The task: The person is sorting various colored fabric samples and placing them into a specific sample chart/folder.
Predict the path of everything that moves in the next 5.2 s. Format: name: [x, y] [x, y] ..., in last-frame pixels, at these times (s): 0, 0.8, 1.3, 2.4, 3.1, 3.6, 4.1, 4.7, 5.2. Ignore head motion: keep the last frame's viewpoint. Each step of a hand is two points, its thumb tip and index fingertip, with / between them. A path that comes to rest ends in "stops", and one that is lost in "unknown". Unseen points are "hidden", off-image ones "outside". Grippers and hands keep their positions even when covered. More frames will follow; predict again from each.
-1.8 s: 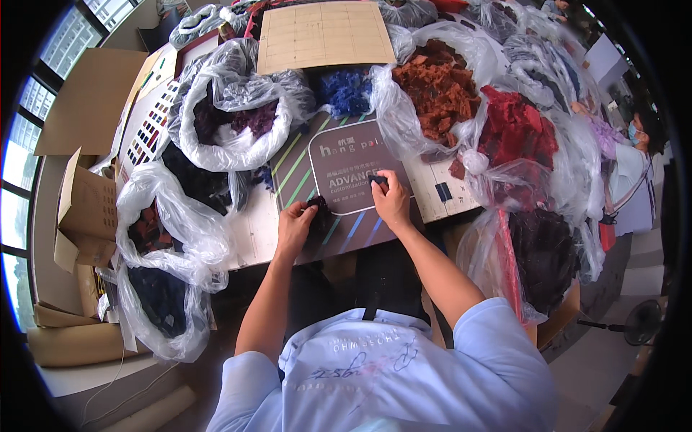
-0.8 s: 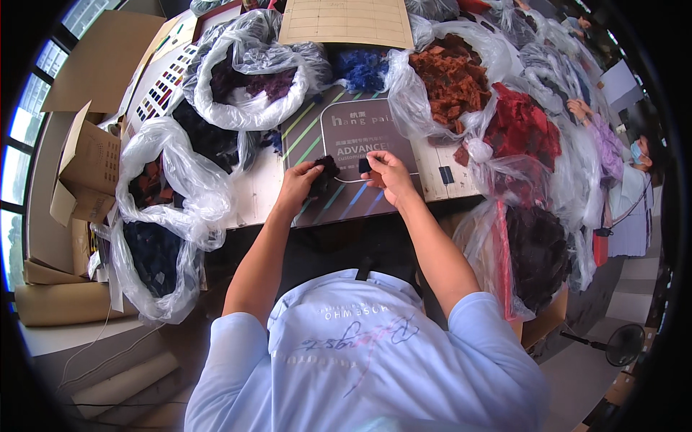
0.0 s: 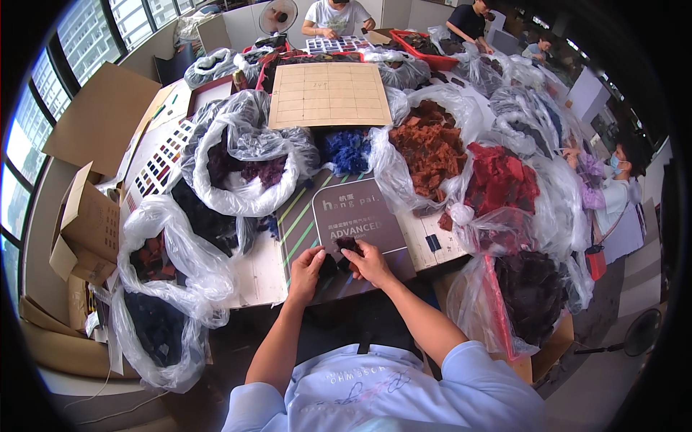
white fabric sample chart: [337, 44] [337, 44] [337, 44] [337, 44] [337, 44] [349, 94] [331, 190] [360, 261] [360, 262]
black fuzzy swatch: [325, 262] [315, 250] [320, 253] [322, 252] [315, 207] [318, 137] [324, 261] [316, 298] [329, 243]
dark purple fuzzy swatch: [347, 244] [357, 234] [353, 233] [353, 232] [354, 237] [347, 238] [407, 233] [471, 243] [359, 245]
navy flat swatch: hidden [353, 246] [349, 246] [350, 246] [350, 247] [348, 248] [401, 252] [457, 254] [364, 268]
left hand: [322, 252]/[325, 248] [311, 246]/[309, 244] [314, 248]/[310, 246] [316, 248]/[312, 245] [309, 189]/[313, 198] [318, 129]/[321, 133] [319, 240]/[322, 245] [313, 289]/[316, 288] [322, 241]/[322, 236]
right hand: [345, 249]/[346, 251] [356, 237]/[360, 227] [355, 239]/[357, 229] [354, 238]/[357, 228] [353, 242]/[357, 230] [350, 247]/[355, 232] [399, 236]/[396, 234] [465, 246]/[461, 252] [364, 248]/[370, 260]

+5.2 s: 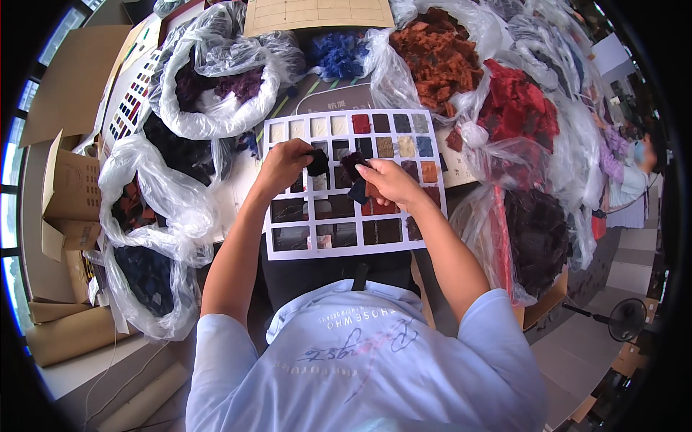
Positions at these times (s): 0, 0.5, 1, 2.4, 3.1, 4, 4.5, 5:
dark purple fuzzy swatch: [353, 163] [336, 142] [340, 152] stops
navy flat swatch: [358, 191] [335, 169] [352, 166] [317, 130] stops
rust-brown flat swatch: [371, 190] [347, 166] [363, 166] [335, 129] stops
left hand: [309, 160]/[310, 154] [314, 148]/[316, 141] [330, 138]/[330, 133] [313, 133]/[311, 135] [317, 143]/[319, 131] [322, 158]/[318, 150] [346, 97]/[339, 94] [331, 84]/[318, 76]
right hand: [358, 167]/[365, 181] [340, 145]/[347, 162] [360, 142]/[356, 152] [333, 118]/[333, 113] [340, 137]/[341, 125] [373, 152]/[377, 145] [458, 182]/[457, 182] [424, 89]/[428, 80]

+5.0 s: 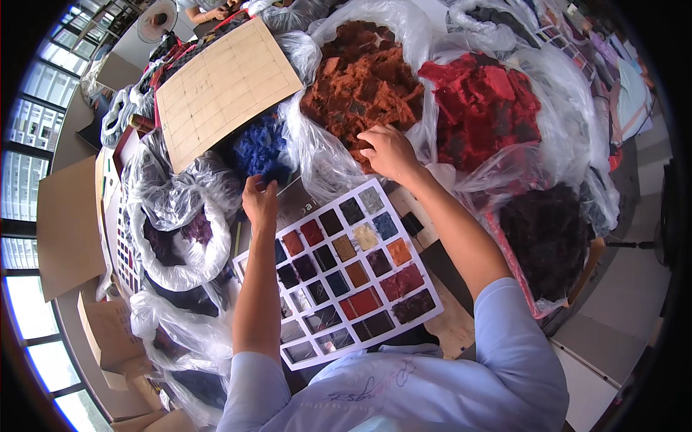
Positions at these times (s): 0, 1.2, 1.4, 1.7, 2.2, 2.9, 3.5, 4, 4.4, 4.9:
blue fuzzy swatch: hidden [342, 214] [447, 237] [472, 264] [391, 259] [270, 338] [276, 331] [269, 335] [265, 376] [279, 385]
orange fuzzy swatch: hidden [420, 178] [464, 230] [469, 241] [476, 260] [338, 295] [318, 292] stops
left hand: [273, 182]/[259, 178] [335, 217]/[333, 208] [437, 238]/[436, 222] [463, 257]/[468, 240] [377, 269]/[379, 260] [269, 349]/[265, 346] [277, 343]/[271, 338] [269, 343]/[264, 340] [268, 385]/[261, 380] [301, 392]/[293, 391]
right hand: [365, 146]/[365, 132] [424, 183]/[425, 175] [452, 245]/[452, 235] [481, 274]/[481, 266] [476, 267]/[481, 260] [352, 283]/[346, 285] [331, 286]/[323, 285] [312, 297]/[308, 295] [274, 372]/[270, 368] [274, 375]/[273, 377]

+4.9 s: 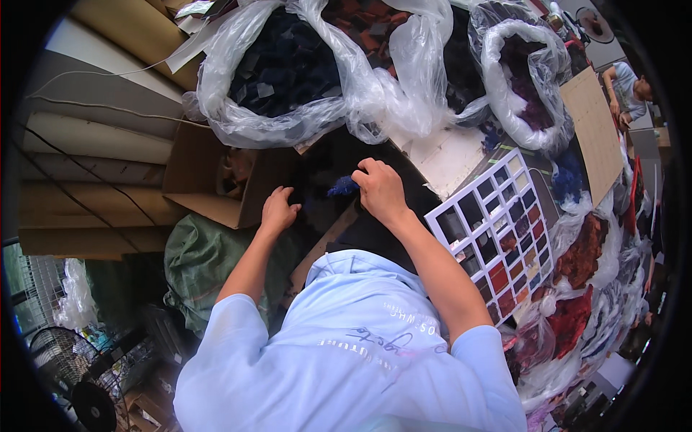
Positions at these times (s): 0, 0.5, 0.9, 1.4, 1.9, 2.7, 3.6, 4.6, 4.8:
blue fuzzy swatch: [344, 187] [346, 194] [348, 200] [338, 201] [341, 199] [341, 188] [477, 187] [501, 222] [504, 228]
left hand: [301, 204]/[293, 190] [320, 217]/[326, 196] [329, 207]/[341, 188] [335, 209]/[344, 193] [339, 197]/[339, 187] [311, 210]/[321, 182] [457, 173]/[464, 165] [486, 208]/[488, 211] [498, 187]/[502, 185]
right hand: [362, 179]/[359, 179] [354, 198]/[356, 199] [358, 198]/[360, 200] [353, 202]/[355, 203] [353, 177]/[347, 183] [345, 186]/[349, 185] [428, 231]/[419, 229] [480, 230]/[480, 227] [515, 249]/[518, 243]

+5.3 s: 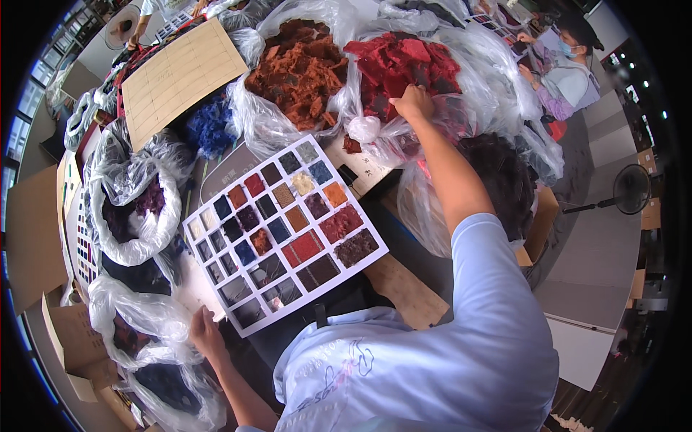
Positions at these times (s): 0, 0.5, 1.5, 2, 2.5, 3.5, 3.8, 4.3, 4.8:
red fuzzy swatch: hidden [372, 123] [386, 199] [356, 176] [274, 196] [286, 241] [293, 241] [295, 244] [289, 242]
left hand: [204, 309]/[207, 307] [267, 242]/[266, 236] [390, 202]/[396, 198] [366, 189]/[363, 188] [271, 215]/[271, 216] [257, 262]/[256, 259] [263, 262]/[261, 259] [276, 284]/[280, 263] [225, 298]/[221, 292]
right hand: [393, 98]/[410, 90] [387, 132]/[389, 123] [455, 198]/[461, 186] [506, 182]/[505, 175] [488, 191]/[494, 185] [315, 275]/[309, 279] [312, 281]/[306, 283] [304, 310]/[288, 298] [354, 265]/[353, 251]

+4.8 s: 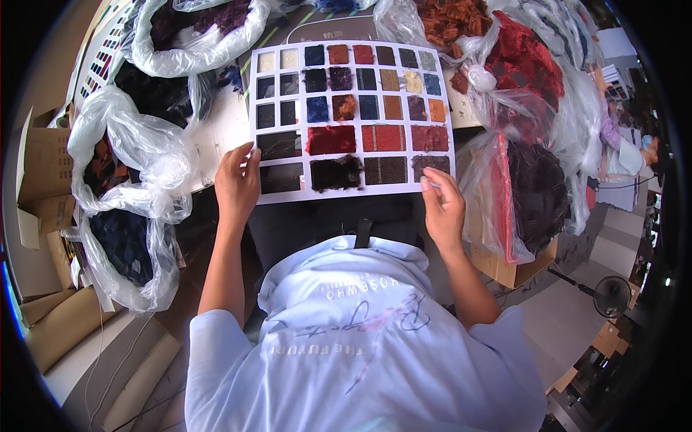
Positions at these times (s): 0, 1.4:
white fabric sample chart: [353, 119] [350, 85]
left hand: [261, 152]/[257, 144] [338, 154]/[342, 120]
right hand: [424, 185]/[428, 171] [350, 136]/[351, 132]

